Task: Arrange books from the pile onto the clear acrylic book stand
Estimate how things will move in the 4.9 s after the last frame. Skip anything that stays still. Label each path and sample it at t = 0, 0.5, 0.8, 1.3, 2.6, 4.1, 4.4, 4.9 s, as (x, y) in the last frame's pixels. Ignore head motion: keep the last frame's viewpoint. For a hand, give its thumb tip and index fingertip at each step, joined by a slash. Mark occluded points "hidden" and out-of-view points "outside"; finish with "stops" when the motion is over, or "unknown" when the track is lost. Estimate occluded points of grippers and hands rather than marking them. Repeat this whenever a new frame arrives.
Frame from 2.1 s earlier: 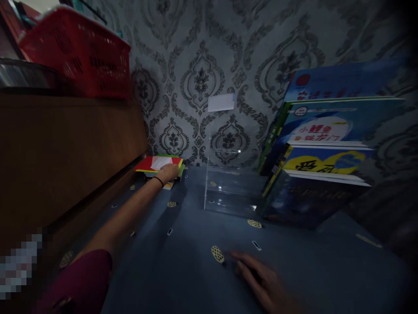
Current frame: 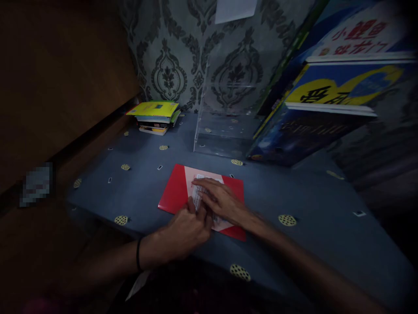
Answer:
red children's picture book: (202, 199) (206, 196) (207, 193) (211, 194) (203, 194) (206, 193) (207, 194) (214, 181)
left hand: (197, 223)/(208, 210) (188, 181)/(190, 173) (186, 176)/(187, 167) (208, 191)/(209, 178) (177, 180)/(181, 171) (197, 222)/(196, 204) (189, 216)/(196, 206) (189, 193)/(186, 198)
right hand: (201, 192)/(190, 183) (199, 192)/(193, 178) (209, 195)/(211, 175) (224, 197)/(225, 175) (212, 226)/(212, 195) (204, 187)/(200, 175) (204, 189)/(199, 176) (254, 187)/(230, 191)

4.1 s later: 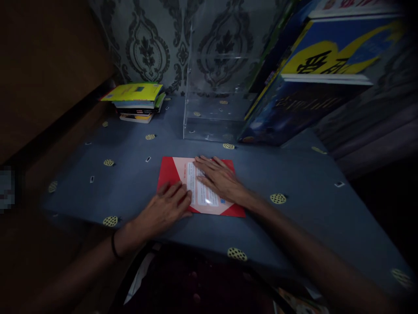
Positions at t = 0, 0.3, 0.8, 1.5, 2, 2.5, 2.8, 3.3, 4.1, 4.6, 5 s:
red children's picture book: (199, 184) (199, 184) (204, 172) (203, 183) (203, 184) (202, 182) (209, 168) (198, 173) (199, 183) stops
left hand: (192, 213)/(190, 195) (184, 208)/(190, 197) (181, 186)/(179, 191) (187, 203)/(182, 204) (164, 198)/(163, 192) (181, 198)/(188, 194) (174, 185)/(173, 194) (181, 174)/(180, 173) (175, 168)/(177, 163) (177, 169)/(178, 160) (191, 165)/(193, 159)
right hand: (197, 177)/(191, 164) (197, 178)/(191, 165) (249, 172)/(224, 178) (227, 206)/(218, 196) (229, 210)/(218, 196) (233, 194)/(226, 184) (240, 171)/(231, 163) (215, 194)/(206, 191) (175, 165)/(162, 156) (219, 158)/(209, 151) (222, 157)/(212, 149)

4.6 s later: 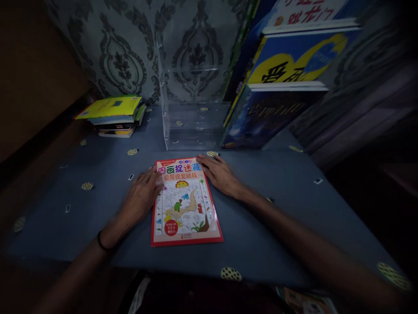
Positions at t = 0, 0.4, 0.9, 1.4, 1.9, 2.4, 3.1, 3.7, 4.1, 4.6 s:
left hand: (162, 184)/(162, 174) (175, 179)/(178, 172) (195, 173)/(202, 165) (196, 173)/(203, 166) (185, 168)/(194, 163) (174, 167)/(181, 162) (171, 165)/(168, 165) (205, 258)/(202, 233) (203, 249)/(205, 239) (199, 246)/(205, 237)
right hand: (203, 168)/(193, 161) (206, 166)/(195, 159) (208, 165)/(199, 158) (208, 191)/(198, 181) (211, 249)/(196, 246) (153, 230)/(145, 223) (191, 196)/(180, 190) (196, 197)/(184, 192) (197, 202)/(187, 198) (196, 207)/(187, 198)

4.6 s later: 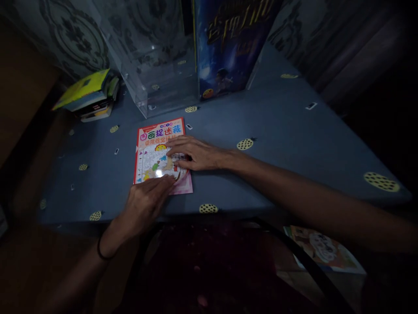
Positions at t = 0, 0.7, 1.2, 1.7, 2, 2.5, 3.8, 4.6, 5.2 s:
red children's picture book: (162, 156) (160, 157) (152, 151) (149, 155) (148, 157) (149, 154) (148, 154) (162, 173) (165, 172)
left hand: (170, 188)/(178, 181) (173, 194)/(179, 186) (150, 193)/(155, 183) (133, 187)/(136, 176) (172, 176)/(169, 159) (180, 161)/(180, 158) (176, 163)/(180, 159) (136, 171)/(137, 171) (147, 150)/(149, 140)
right hand: (175, 162)/(166, 156) (184, 198)/(168, 161) (143, 215)/(139, 172) (182, 136)/(173, 135) (188, 137)/(177, 138) (187, 142)/(176, 145) (186, 156)/(179, 158) (178, 134)/(183, 136) (173, 142)/(170, 135)

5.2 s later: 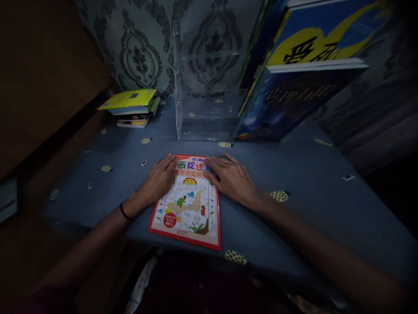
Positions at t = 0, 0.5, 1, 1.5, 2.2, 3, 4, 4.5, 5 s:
red children's picture book: (188, 198) (187, 196) (186, 196) (189, 193) (182, 188) (187, 190) (180, 176) (181, 177) (176, 180)
left hand: (176, 171)/(178, 161) (174, 172)/(175, 160) (166, 168)/(165, 157) (169, 169)/(177, 159) (154, 188)/(165, 182) (203, 172)/(199, 172) (213, 175)/(207, 182) (211, 173)/(204, 183) (192, 168)/(193, 169)
right hand: (205, 172)/(201, 163) (203, 235)/(201, 195) (205, 243)/(202, 197) (210, 194)/(204, 175) (208, 193)/(198, 193) (222, 162)/(211, 161) (228, 161)/(214, 161) (231, 161)/(216, 162) (220, 175)/(216, 180)

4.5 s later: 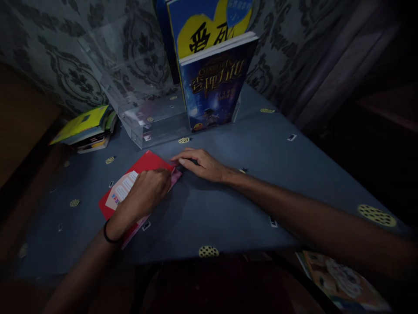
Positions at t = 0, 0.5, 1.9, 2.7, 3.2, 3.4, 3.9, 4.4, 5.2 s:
red children's picture book: (136, 192) (137, 195) (135, 194) (132, 196) (138, 196) (143, 195) (142, 193) (150, 192) (124, 144)
left hand: (169, 176)/(165, 187) (151, 177)/(156, 176) (147, 230)/(154, 228) (144, 232)/(154, 228) (128, 194)/(131, 180) (127, 195)/(131, 181) (108, 188)/(118, 171) (123, 195)/(129, 188) (92, 156)/(109, 152)
right hand: (179, 160)/(169, 164) (175, 176)/(177, 180) (163, 172)/(156, 169) (155, 232)/(145, 232) (148, 203)/(142, 203) (153, 169)/(146, 167) (155, 167)/(148, 163) (157, 171)/(148, 169) (141, 147)/(143, 144)

